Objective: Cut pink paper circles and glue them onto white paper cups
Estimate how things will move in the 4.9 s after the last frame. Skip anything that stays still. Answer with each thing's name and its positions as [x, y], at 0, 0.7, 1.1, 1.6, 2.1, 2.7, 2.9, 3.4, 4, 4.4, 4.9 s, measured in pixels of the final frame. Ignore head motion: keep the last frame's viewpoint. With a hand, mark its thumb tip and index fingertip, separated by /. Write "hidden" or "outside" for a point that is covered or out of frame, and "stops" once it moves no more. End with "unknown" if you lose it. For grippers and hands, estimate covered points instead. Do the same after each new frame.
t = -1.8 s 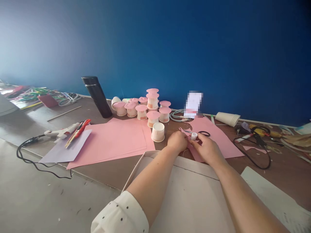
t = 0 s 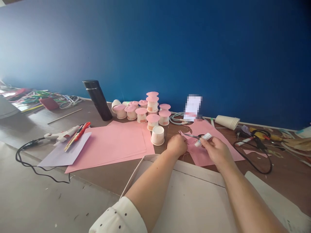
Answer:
white glue stick: [204, 139] [197, 142] [202, 138] [193, 140] [220, 138] [217, 144] [215, 147] [218, 141] stops
pink paper circle: hidden hidden hidden hidden hidden [190, 134] [194, 132] [200, 137] [200, 131] stops
left hand: [184, 143]/[186, 147] [185, 144]/[187, 146] [184, 144]/[186, 146] [187, 144]/[188, 146] [186, 143]/[186, 147] [188, 136]/[189, 140] [189, 136]/[192, 135] [194, 140]/[201, 136] [193, 136]/[192, 135] [194, 135]/[193, 140] [195, 135]/[193, 140]
right hand: [200, 137]/[200, 139] [194, 145]/[195, 145] [197, 138]/[202, 139] [191, 144]/[191, 141] [219, 133]/[218, 137] [214, 138]/[216, 141] [218, 138]/[223, 136] [202, 135]/[202, 139] [205, 134]/[203, 139] [202, 135]/[202, 139] [202, 134]/[200, 139]

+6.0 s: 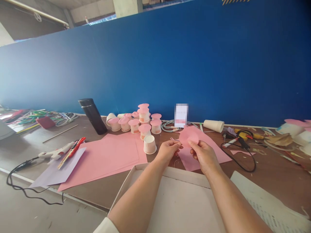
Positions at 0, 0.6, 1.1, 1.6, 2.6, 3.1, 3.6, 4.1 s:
pink paper circle: [189, 137] [187, 139] [186, 139] [188, 140] [188, 139] [187, 142] [184, 144] [182, 145]
left hand: [183, 142]/[182, 147] [185, 144]/[182, 148] [184, 143]/[181, 148] [186, 146]/[183, 148] [178, 141]/[178, 143] [179, 142]/[182, 137] [173, 133]/[176, 140] [181, 143]/[179, 144]

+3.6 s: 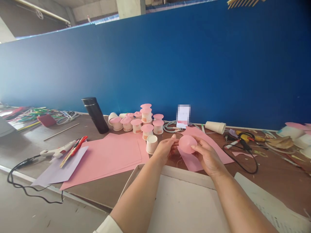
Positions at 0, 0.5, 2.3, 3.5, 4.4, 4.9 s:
white glue stick: hidden hidden hidden [204, 151] [206, 151] [216, 138]
pink paper circle: [188, 144] [185, 146] [186, 144] [178, 149] [172, 143] [172, 143]
white paper cup: [152, 144] [152, 144] [152, 144] [152, 144] [154, 141] [177, 145]
left hand: [177, 134]/[179, 141] [184, 144]/[182, 144] [191, 149]/[184, 152] [177, 148]/[173, 140] [161, 147]/[150, 129] [179, 151]/[172, 131]
right hand: [192, 144]/[190, 136] [189, 146]/[186, 138] [189, 143]/[190, 136] [205, 143]/[207, 140] [203, 147]/[212, 143] [213, 136]/[212, 136]

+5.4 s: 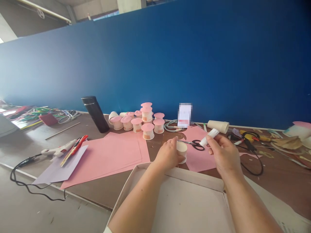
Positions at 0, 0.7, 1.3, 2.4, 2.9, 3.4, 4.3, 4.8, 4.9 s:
white glue stick: [209, 137] [197, 140] [200, 141] [199, 139] [199, 141] [197, 139] [190, 140] [190, 139] [187, 139]
left hand: [182, 157]/[177, 138] [189, 159]/[179, 145] [188, 158]/[179, 144] [189, 159]/[180, 148] [190, 161]/[179, 148] [190, 161]/[180, 148] stops
right hand: [207, 135]/[205, 136] [192, 140]/[195, 140] [196, 140]/[199, 140] [196, 139]/[197, 138] [195, 140]/[198, 140] [194, 139]/[195, 140] [188, 143]/[188, 139] [188, 142]/[189, 139] [185, 141]/[187, 138]

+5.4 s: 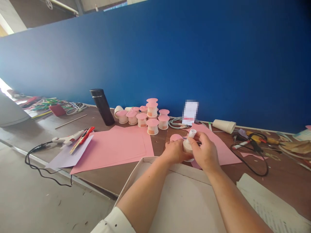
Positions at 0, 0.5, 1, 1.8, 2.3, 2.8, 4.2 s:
white glue stick: [191, 135] [190, 135] [189, 136] [204, 135] [206, 136] [193, 137] [190, 135]
right hand: [189, 137]/[191, 134] [189, 138]/[191, 135] [188, 139]/[189, 138] [203, 132]/[201, 135] [207, 133]/[203, 133] [191, 137]/[191, 134] [188, 137]/[190, 133]

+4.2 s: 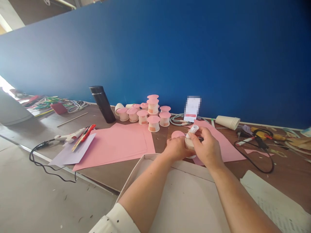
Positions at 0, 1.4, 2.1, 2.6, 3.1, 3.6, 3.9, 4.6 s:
white glue stick: [192, 131] [192, 134] [200, 135] [196, 134] [193, 134] [199, 136] stops
right hand: [190, 133]/[192, 130] [190, 135]/[192, 132] [197, 134]/[198, 132] [194, 136]/[195, 133] [191, 137]/[192, 133] [197, 136]/[197, 135] stops

